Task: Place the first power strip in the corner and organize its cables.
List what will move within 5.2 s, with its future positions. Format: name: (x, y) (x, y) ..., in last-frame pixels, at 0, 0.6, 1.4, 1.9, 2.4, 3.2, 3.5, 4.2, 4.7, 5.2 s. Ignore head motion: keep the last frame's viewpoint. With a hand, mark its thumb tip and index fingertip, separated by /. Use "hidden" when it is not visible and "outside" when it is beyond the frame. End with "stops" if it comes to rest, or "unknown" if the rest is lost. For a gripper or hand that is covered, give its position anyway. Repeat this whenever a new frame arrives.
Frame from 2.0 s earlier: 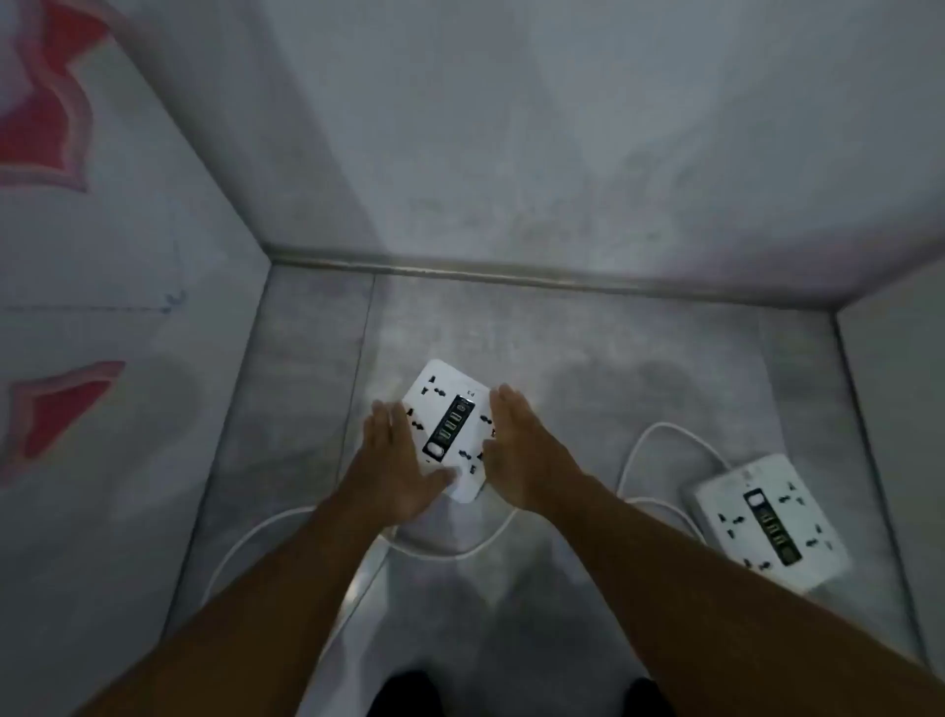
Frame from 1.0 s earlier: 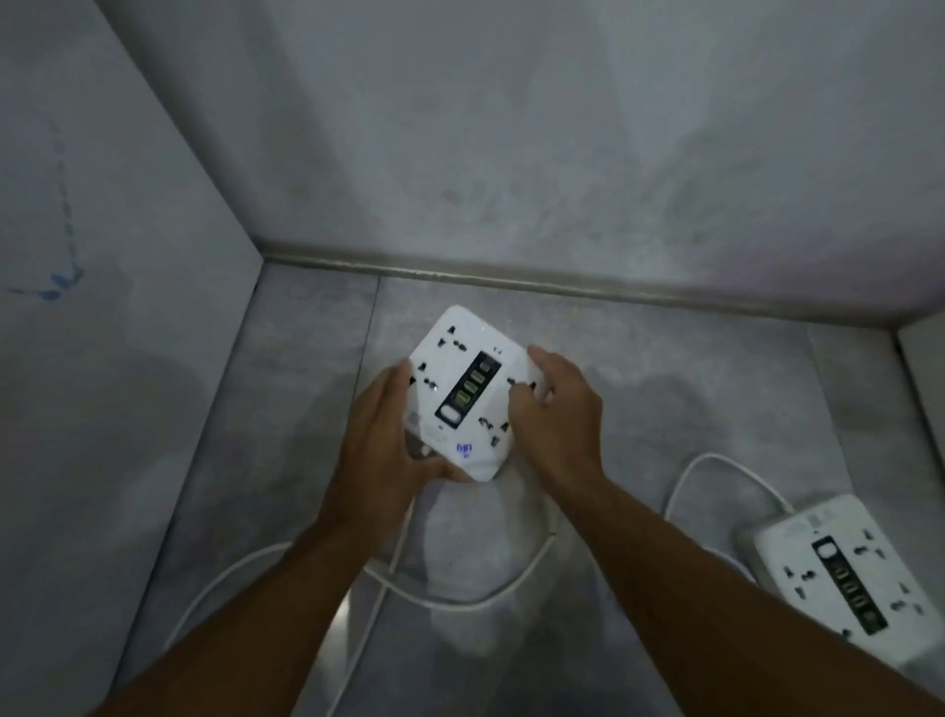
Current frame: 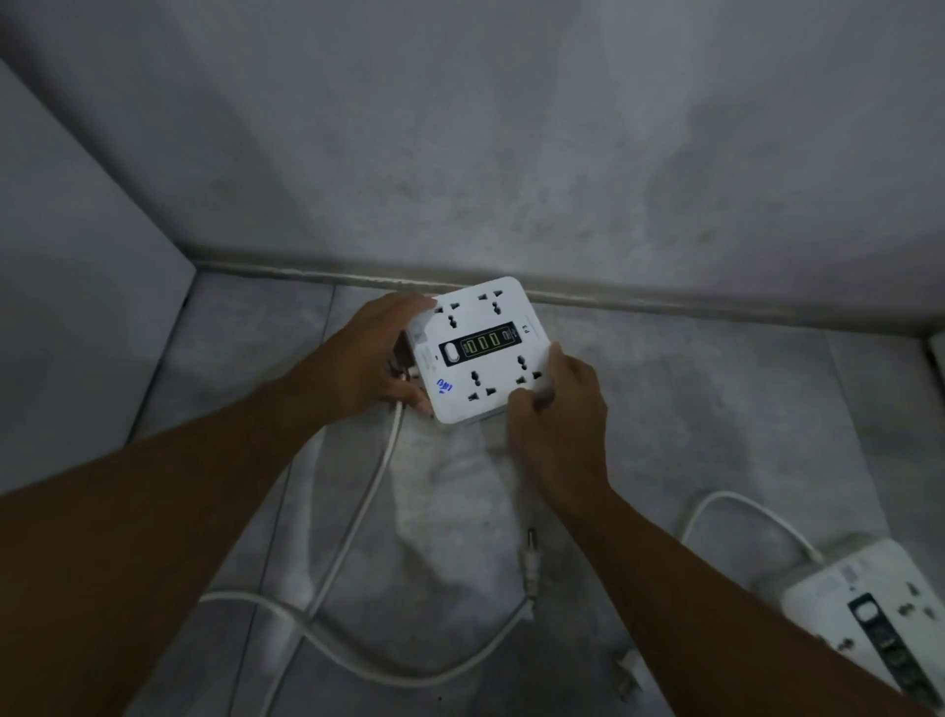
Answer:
white square power strip with blue mark: (481, 347) (475, 339) (458, 336) stops
white power cord with plug: (307, 621) (307, 621) (307, 621) (307, 621) (345, 564) (449, 331) (532, 246) (468, 174) (461, 386) (475, 381)
left hand: (432, 418)/(438, 309) (467, 408)/(434, 325) (455, 395)/(452, 321) (442, 545)/(440, 479) (483, 487)/(489, 503) (384, 276)/(372, 302) (438, 295)/(453, 369) (320, 186)/(352, 245) (387, 251)/(419, 275) (452, 284)/(480, 311)
right hand: (525, 391)/(560, 341) (514, 438)/(508, 369) (510, 461)/(532, 405) (519, 552)/(531, 501) (538, 354)/(579, 317) (526, 371)/(490, 384) (643, 228)/(610, 240) (624, 393)/(629, 420) (593, 418)/(539, 388) (547, 344)/(552, 381)

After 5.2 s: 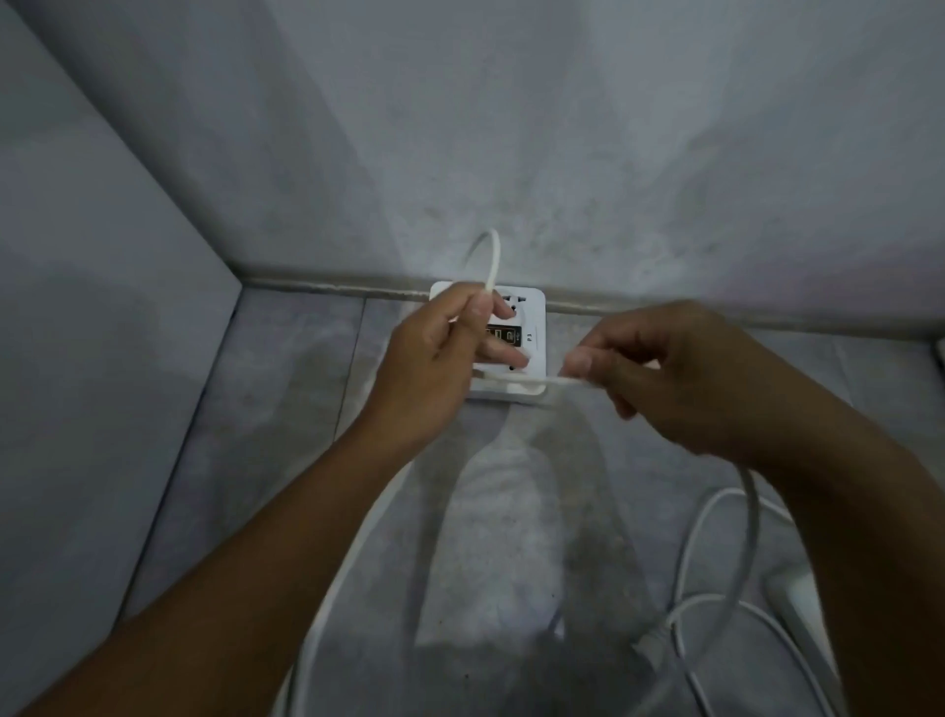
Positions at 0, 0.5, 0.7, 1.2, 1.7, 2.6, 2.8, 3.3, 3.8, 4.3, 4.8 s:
white power cord with plug: (509, 377) (505, 325) (506, 338) (470, 298) (520, 256) (460, 298) (462, 305) (452, 271) (442, 291) (446, 294) (529, 315)
left hand: (481, 296)/(506, 320) (445, 283)/(475, 314) (474, 291)/(506, 324) (414, 273)/(412, 311) (485, 292)/(499, 347) (394, 244)/(381, 277) (406, 250)/(397, 278) (381, 216)/(362, 250) (392, 222)/(386, 255) (400, 212)/(419, 260) (520, 290)/(527, 354)
right hand: (567, 348)/(572, 380) (588, 330)/(580, 352) (547, 318)/(546, 336) (598, 343)/(598, 381) (659, 213)/(649, 214) (610, 357)/(601, 348) (633, 399)/(578, 379) (594, 434)/(555, 380) (616, 409)/(553, 390) (565, 360)/(548, 363) (543, 331)/(579, 276)

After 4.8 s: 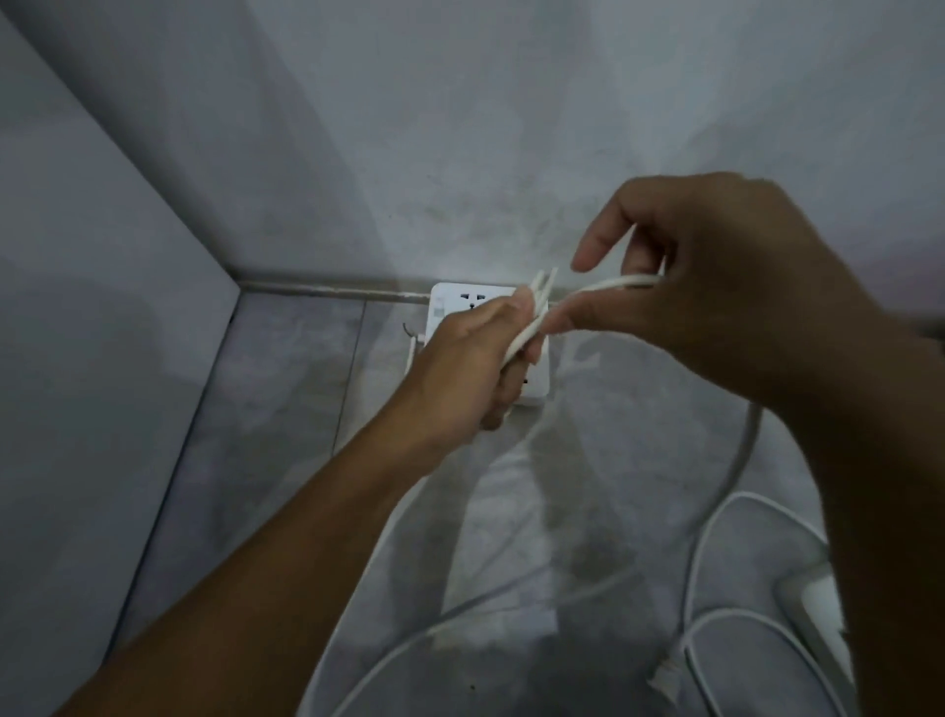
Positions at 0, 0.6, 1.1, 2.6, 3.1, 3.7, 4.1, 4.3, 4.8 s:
white power cord with plug: (532, 318) (547, 394) (503, 368) (415, 248) (444, 282) (533, 336) (540, 364) (527, 349) (433, 288)
left hand: (521, 291)/(530, 357) (505, 309)/(509, 364) (433, 273)/(429, 317) (300, 215)/(326, 247) (368, 217)/(399, 262) (503, 275)/(525, 342) (490, 277)/(494, 325) (470, 248)/(472, 303) (332, 223)/(334, 264)
right hand: (547, 333)/(583, 275) (580, 274)/(553, 292) (581, 315)/(561, 353) (629, 418)/(617, 404) (551, 415)/(550, 431) (539, 294)/(543, 238) (588, 270)/(562, 302) (602, 281)/(564, 317) (594, 375)/(575, 386)

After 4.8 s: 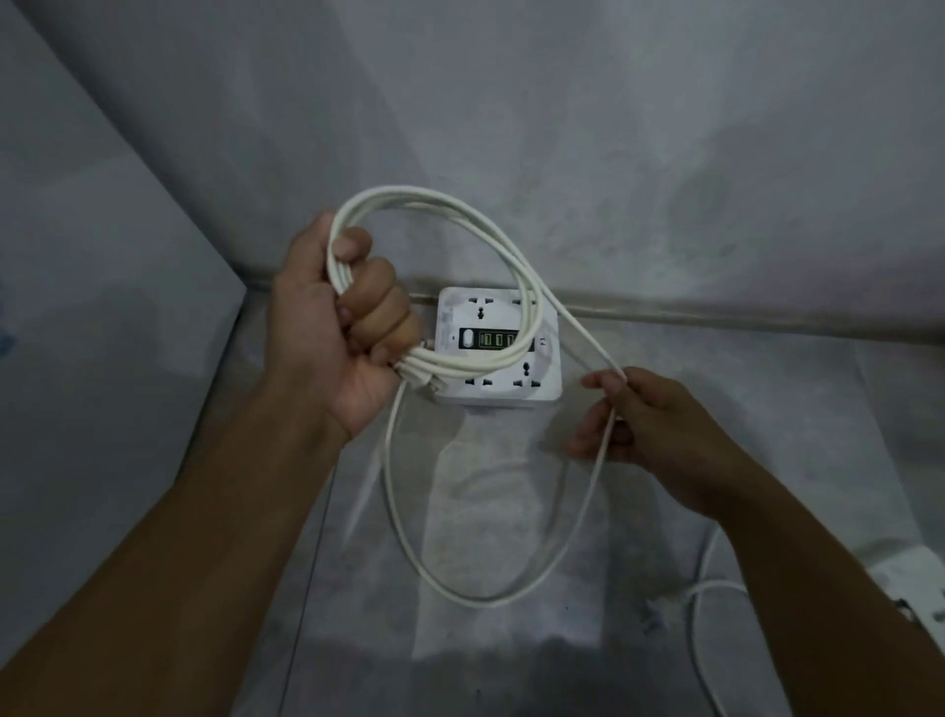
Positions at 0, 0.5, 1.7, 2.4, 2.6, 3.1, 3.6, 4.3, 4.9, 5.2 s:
white power cord with plug: (446, 288) (417, 260) (485, 377) (483, 364) (471, 363) (474, 378) (484, 376) (468, 380) (464, 372) (466, 370)
left hand: (347, 221)/(350, 262) (303, 176)/(355, 223) (501, 244)/(496, 318) (428, 300)/(440, 323) (402, 314)/(418, 348) (403, 359)/(426, 375) (415, 341)/(423, 333) (365, 368)/(370, 343) (401, 406)/(396, 378) (402, 394)/(380, 353)
right hand: (605, 378)/(585, 389) (524, 452)/(498, 423) (523, 304)/(524, 324) (538, 320)/(526, 334) (545, 335)/(537, 320) (549, 373)/(563, 339) (563, 363)/(571, 345) (506, 401)/(552, 356) (508, 400)/(549, 358) (507, 401)/(565, 351)

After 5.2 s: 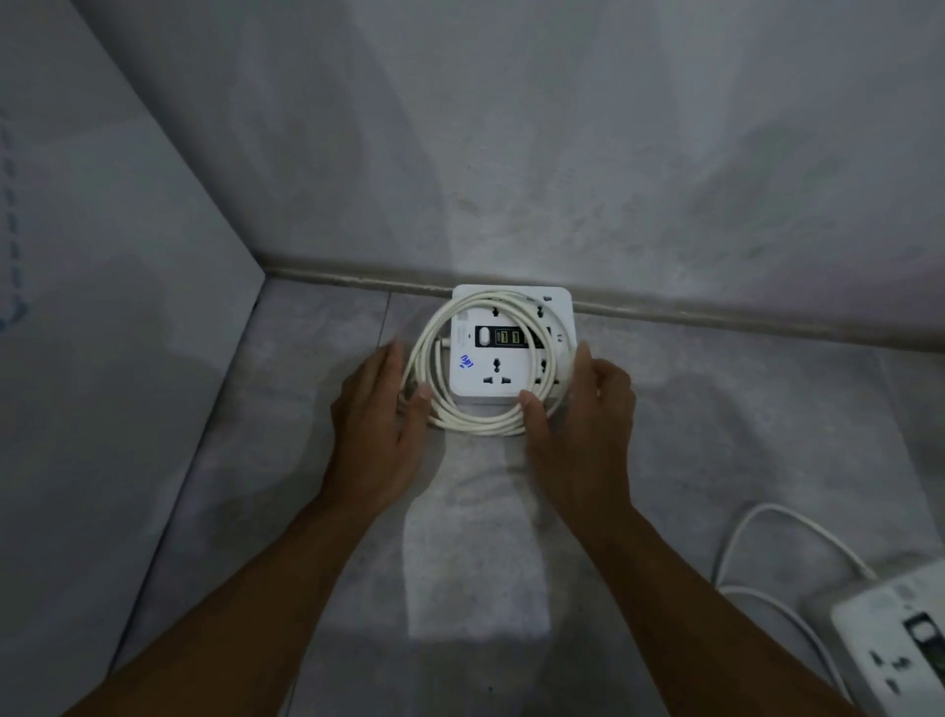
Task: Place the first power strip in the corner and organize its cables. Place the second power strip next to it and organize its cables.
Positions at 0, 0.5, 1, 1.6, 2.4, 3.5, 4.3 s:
white square power strip: (902, 639) (902, 639) (902, 639) (902, 639) (913, 657) (852, 369) (824, 370)
white power cord with plug: (484, 364) (471, 353) (478, 350) (515, 361) stops
left hand: (418, 386)/(397, 344) (462, 413)/(447, 350) (470, 385)/(462, 330) (903, 119)/(861, 40) (931, 656)/(890, 557) (805, 374)/(782, 370) (780, 417)/(778, 355)
right hand: (524, 397)/(584, 349) (511, 414)/(550, 358) (522, 395)/(556, 334) outside outside (914, 401)/(894, 383) (831, 424)/(824, 387)

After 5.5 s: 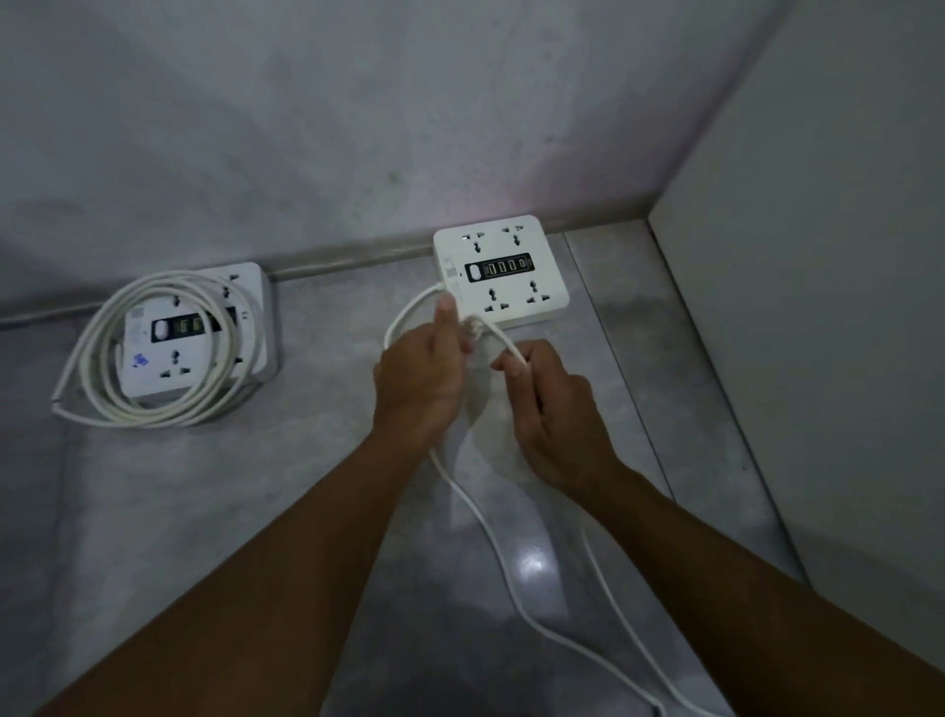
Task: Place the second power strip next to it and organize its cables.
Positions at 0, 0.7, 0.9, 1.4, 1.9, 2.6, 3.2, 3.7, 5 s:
white power cord with plug: (499, 337) (426, 319) (425, 309) (410, 342) (432, 302) (398, 301) (394, 295) (388, 264) (459, 309)
left hand: (441, 290)/(472, 353) (289, 138)/(302, 131) (275, 155)/(290, 159) (198, 198)/(215, 205) (378, 262)/(422, 285) (347, 188)/(367, 223) (335, 174)/(318, 223) (280, 155)/(240, 197) (462, 229)/(505, 282)
right hand: (508, 357)/(503, 367) (517, 437)/(516, 470) (534, 382)/(550, 430) (586, 386)/(580, 417) (521, 288)/(499, 267) (492, 395)/(471, 407) (471, 422)/(470, 458) (541, 393)/(578, 441) (515, 251)/(511, 223)

